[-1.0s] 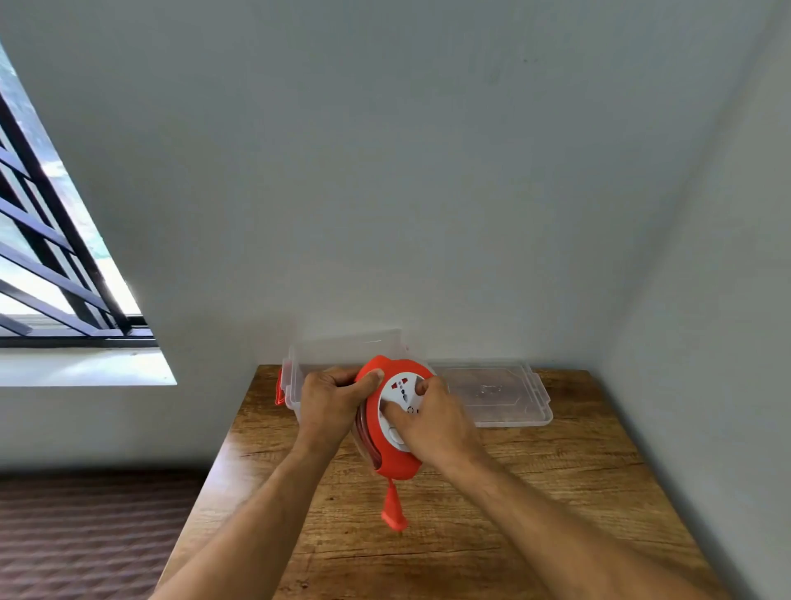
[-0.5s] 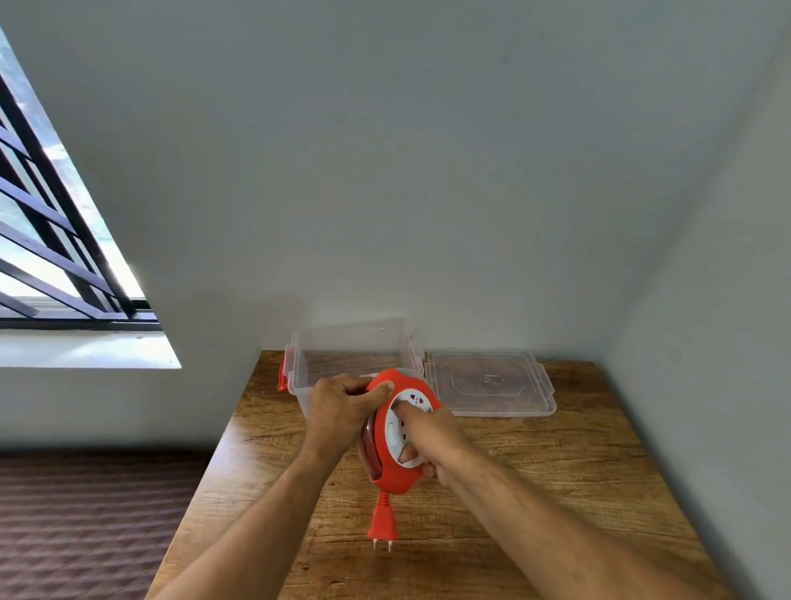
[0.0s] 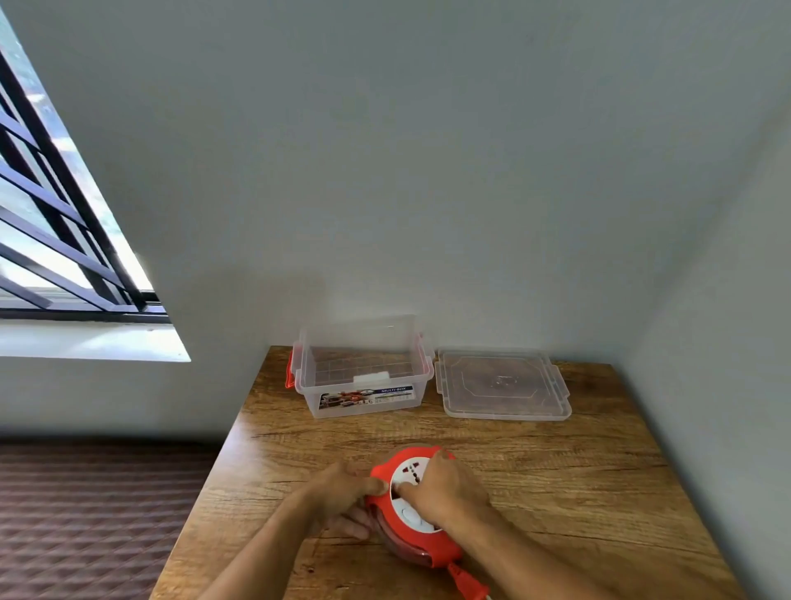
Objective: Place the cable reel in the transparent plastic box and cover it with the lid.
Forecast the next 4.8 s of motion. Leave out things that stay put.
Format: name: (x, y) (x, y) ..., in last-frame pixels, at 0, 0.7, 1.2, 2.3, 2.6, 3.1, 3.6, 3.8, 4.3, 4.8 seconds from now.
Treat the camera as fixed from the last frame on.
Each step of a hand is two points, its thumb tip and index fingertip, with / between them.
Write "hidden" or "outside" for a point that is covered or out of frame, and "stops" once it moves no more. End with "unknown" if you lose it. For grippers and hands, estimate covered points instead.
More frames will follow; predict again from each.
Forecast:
red and white cable reel: (415, 505) (418, 512) (418, 512) (426, 531) (416, 505) (379, 375) (374, 390) (372, 402) (377, 403) (391, 409)
transparent plastic box: (362, 370) (353, 354) (380, 396) (387, 409) (387, 409) (387, 409) (387, 409) (387, 409) (387, 409) (397, 412)
left hand: (388, 490)/(381, 501) (345, 370)/(344, 353) (321, 425)/(318, 407) (393, 495)/(383, 486) (381, 472)/(382, 483) (340, 370)/(334, 370) (342, 380)/(336, 392) (355, 377)/(340, 372) (358, 391)/(353, 355) (379, 390)/(372, 372)
right hand: (392, 482)/(435, 466) (420, 358)/(431, 333) (449, 407)/(450, 368) (451, 504)/(454, 495) (441, 464)/(442, 461) (408, 364)/(409, 351) (406, 370)/(404, 356) (400, 380)/(400, 376) (405, 401)/(414, 401) (436, 352)/(439, 373)

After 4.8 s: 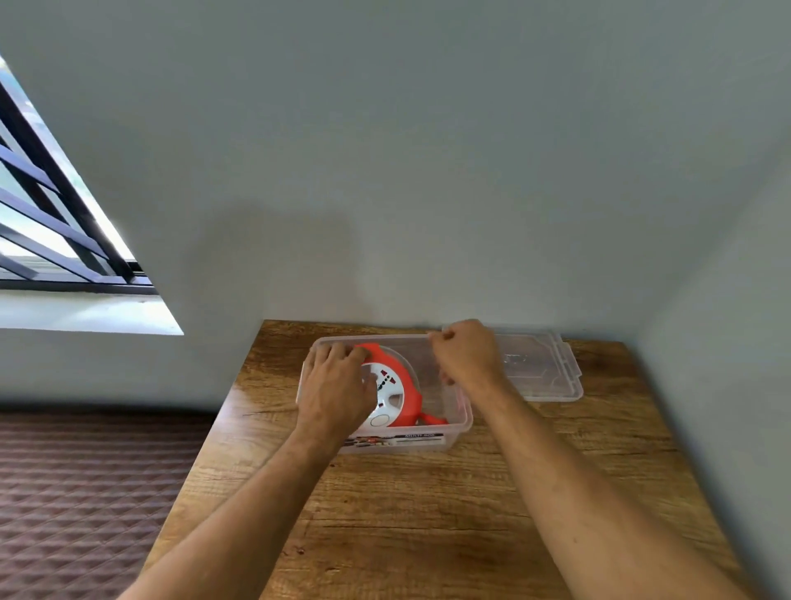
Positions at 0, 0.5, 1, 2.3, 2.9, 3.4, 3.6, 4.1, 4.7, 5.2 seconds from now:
red and white cable reel: (383, 391) (375, 389) (378, 390) (362, 403) stops
transparent plastic lid: (525, 366) (525, 366) (522, 354) (377, 378) (385, 384) stops
left hand: (371, 370)/(365, 351) (396, 383)/(396, 387) (396, 376)/(390, 386) (298, 369)/(295, 361) (316, 375)/(308, 376) (306, 382)/(314, 386) (302, 388)/(310, 392) (313, 388)/(312, 398) (302, 380)/(301, 393) (305, 374)/(300, 392)
right hand: (432, 332)/(436, 354) (476, 398)/(473, 396) (491, 369)/(488, 358) (450, 364)/(461, 388) (444, 390)/(468, 383) (457, 391)/(463, 391) (461, 394)/(463, 395) (456, 396)/(446, 393) (453, 386)/(458, 381) (463, 380)/(469, 383)

